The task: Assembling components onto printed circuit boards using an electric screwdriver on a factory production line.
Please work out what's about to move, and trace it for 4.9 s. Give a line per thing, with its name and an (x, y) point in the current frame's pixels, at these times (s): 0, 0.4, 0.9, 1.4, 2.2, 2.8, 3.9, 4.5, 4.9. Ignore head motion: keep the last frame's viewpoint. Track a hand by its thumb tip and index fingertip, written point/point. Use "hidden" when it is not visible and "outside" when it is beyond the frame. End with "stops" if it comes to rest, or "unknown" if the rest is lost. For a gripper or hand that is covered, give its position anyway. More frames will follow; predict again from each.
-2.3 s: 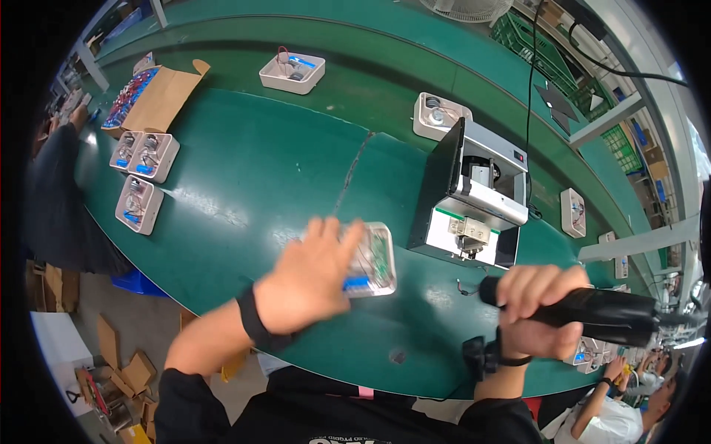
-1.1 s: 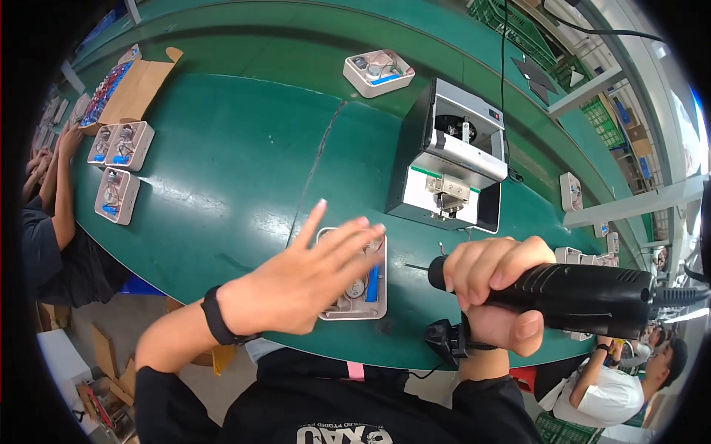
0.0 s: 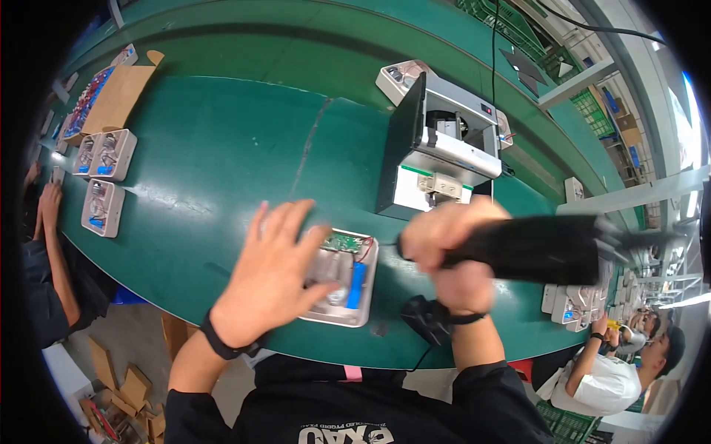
black electric screwdriver: (511, 249) (571, 222) (503, 235) (489, 236) (562, 217) (544, 264) (586, 244) (516, 265) (507, 266)
white plastic housing with circuit board and battery: (337, 277) (356, 270) (369, 264) (355, 270) (528, 139) stops
white plastic housing with circuit board and battery: (102, 208) (102, 208) (102, 208) (102, 208) (103, 210) (370, 255) (383, 247) (377, 249) (373, 250)
left hand: (334, 280)/(323, 227) (366, 309)/(366, 231) (387, 299)/(388, 231) (358, 293)/(360, 224) (101, 195)/(87, 186) (356, 251)/(340, 214) (390, 290)/(392, 220) (392, 286)/(391, 217) (384, 288)/(387, 218)
right hand: (475, 273)/(458, 235) (544, 229)/(512, 205) (427, 262)/(435, 229) (444, 252)/(439, 228) (543, 232)/(517, 211) (511, 291)/(485, 245) (555, 243)/(523, 212) (457, 288)/(459, 260) (460, 287)/(450, 258)

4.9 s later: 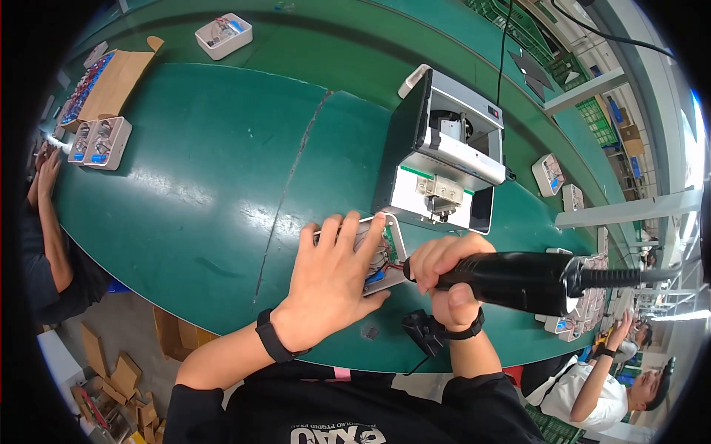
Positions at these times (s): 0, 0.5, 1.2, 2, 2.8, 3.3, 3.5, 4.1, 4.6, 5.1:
black electric screwdriver: (500, 279) (566, 248) (581, 304) (486, 256) (552, 252) (488, 242) (485, 237) (570, 228) (529, 278) (499, 251)
white plastic housing with circuit board and battery: (362, 255) (523, 148) stops
white plastic housing with circuit board and battery: (223, 36) (223, 36) (353, 219) (368, 285) (371, 272) (371, 269) (363, 270) (405, 84) stops
white plastic housing with circuit board and battery: (108, 142) (108, 142) (108, 142) (108, 142) (108, 142) (108, 142) (108, 142) (154, 151) (353, 271) (356, 271)
left hand: (374, 290)/(380, 219) (299, 89)/(300, 37) (288, 252)/(314, 164) (339, 312)/(366, 247) (362, 303)/(371, 233) (364, 302)/(377, 232) (350, 296)/(367, 229) (140, 194)/(158, 117) (339, 294)/(362, 233) (343, 297)/(367, 235)
right hand: (450, 299)/(442, 265) (538, 262)/(517, 218) (533, 329)/(519, 283) (414, 269)/(422, 244) (511, 270)/(487, 240) (410, 247)/(421, 232) (412, 249)/(420, 232) (528, 224)/(507, 202) (482, 300)/(467, 260) (426, 265)/(435, 240)

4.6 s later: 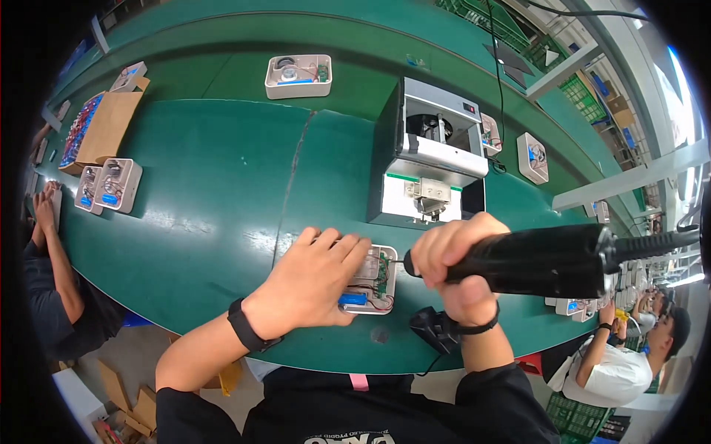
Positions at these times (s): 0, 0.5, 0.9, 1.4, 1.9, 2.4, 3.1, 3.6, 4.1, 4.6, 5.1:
black electric screwdriver: (517, 261) (488, 240) (462, 234) (573, 236) (505, 254) (480, 256) (550, 217) (549, 247) (544, 286) (485, 262) (474, 260)
white plastic housing with circuit board and battery: (355, 279) (360, 277) (358, 279) (359, 264) (363, 261) (360, 260) (328, 84) stops
white plastic housing with circuit board and battery: (129, 77) (129, 77) (129, 77) (129, 77) (129, 77) (129, 77) (129, 77) (164, 57) (360, 299) stops
left hand: (346, 302)/(361, 241) (351, 305)/(366, 243) (350, 306)/(366, 241) (368, 295)/(358, 230) (375, 287)/(350, 228) (373, 291)/(347, 225) (263, 83)/(229, 59) (234, 77)/(203, 60) (340, 330)/(357, 265) (345, 331)/(360, 273) (341, 331)/(358, 264)
right hand: (470, 286)/(456, 252) (418, 262)/(426, 238) (382, 257)/(396, 240) (544, 244)/(516, 212) (458, 282)/(448, 252) (417, 279)/(419, 251) (523, 227)/(505, 202) (566, 283)/(538, 253) (524, 319)/(489, 269) (423, 288)/(424, 260) (410, 285)/(418, 261)

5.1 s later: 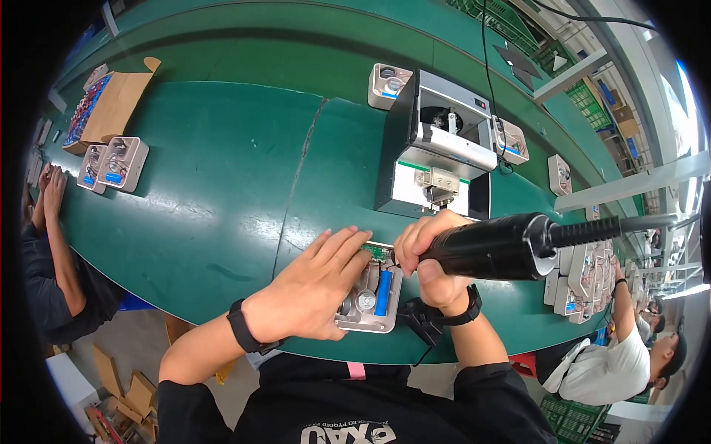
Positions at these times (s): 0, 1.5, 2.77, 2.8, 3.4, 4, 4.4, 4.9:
black electric screwdriver: (480, 249) (488, 230) (530, 289) (521, 291) (472, 241) (568, 218) (550, 261) (486, 267)
white plastic housing with circuit board and battery: (123, 163) (123, 163) (324, 252) (329, 256) (342, 260) (344, 261) (355, 247) (352, 246)
white plastic housing with circuit board and battery: (369, 287) (364, 267) (389, 74) stops
left hand: (342, 320)/(362, 253) (352, 298)/(368, 234) (346, 310)/(351, 228) (355, 309)/(357, 228) (377, 308)/(372, 233) (337, 146)/(332, 99) (350, 293)/(364, 217) (358, 284)/(364, 209)
right hand: (418, 271)/(425, 249) (426, 244)/(430, 227) (502, 329)/(477, 275) (487, 328)/(465, 274) (401, 260)/(408, 235) (551, 219)/(521, 198) (523, 283)/(494, 251) (416, 292)/(422, 258)

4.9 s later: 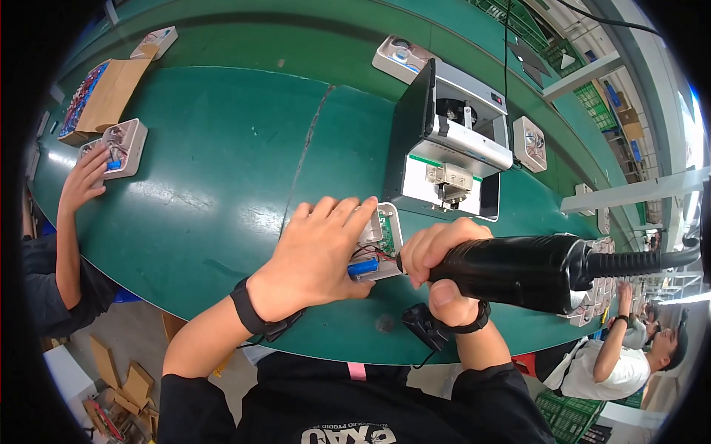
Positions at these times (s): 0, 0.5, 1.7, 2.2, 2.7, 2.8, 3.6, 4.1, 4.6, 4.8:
black electric screwdriver: (500, 271) (492, 245) (535, 255) (487, 221) (575, 197) (571, 206) (512, 257) (557, 232) (590, 223) (567, 212)
white plastic housing with circuit board and battery: (358, 243) (337, 246) (531, 131) stops
white plastic housing with circuit board and battery: (122, 148) (122, 148) (364, 256) (363, 254) (382, 248) (383, 247) (380, 252) (381, 52) stops
white plastic housing with circuit board and battery: (156, 43) (156, 43) (156, 43) (156, 43) (156, 43) (156, 43) (156, 43) (295, 34) (294, 59) (344, 229)
left hand: (360, 280)/(368, 202) (337, 264)/(352, 192) (364, 285)/(380, 220) (366, 285)/(383, 217) (391, 286)/(376, 208) (392, 286)/(375, 209) (378, 291)/(367, 207) (294, 78)/(305, 16) (259, 92)/(295, 39) (303, 221)/(358, 194)
right hand: (426, 296)/(431, 257) (462, 275)/(449, 246) (481, 269)/(470, 237) (411, 232)/(420, 217) (558, 198)/(528, 183) (546, 219)/(516, 200) (465, 270)/(456, 244) (499, 221)/(508, 207) (532, 205)/(532, 198) (515, 199)/(508, 194)

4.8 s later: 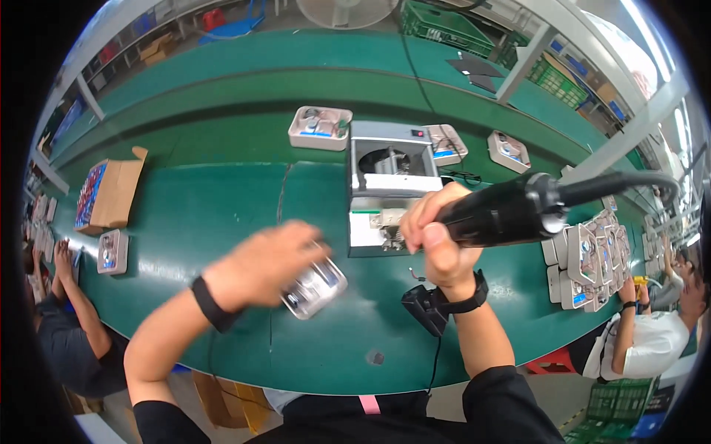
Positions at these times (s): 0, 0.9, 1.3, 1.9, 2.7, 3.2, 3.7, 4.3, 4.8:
black electric screwdriver: (489, 215) (394, 243) (423, 235) (447, 245) (397, 247) (491, 198) (500, 228) (468, 265) (453, 257)
white plastic housing with circuit board and battery: (309, 283) (299, 298) (315, 306) (325, 294) (331, 302) (284, 124) stops
white plastic housing with circuit board and battery: (112, 252) (112, 252) (112, 252) (112, 252) (112, 252) (112, 252) (176, 262) (343, 291) (347, 288)
left hand: (285, 283)/(322, 251) (340, 324)/(329, 288) (339, 322)/(333, 282) (346, 335)/(337, 260) (342, 331)/(331, 272) (156, 204)/(145, 199) (169, 252)/(158, 229) (357, 312)/(347, 256) (363, 323)/(355, 267)
right hand: (420, 224)/(427, 219) (340, 278)/(350, 255) (377, 271)/(383, 248) (405, 275)/(399, 252) (346, 276)/(359, 256) (450, 214)/(447, 204) (402, 275)/(412, 259) (426, 293)/(423, 269) (391, 283)/(400, 263)

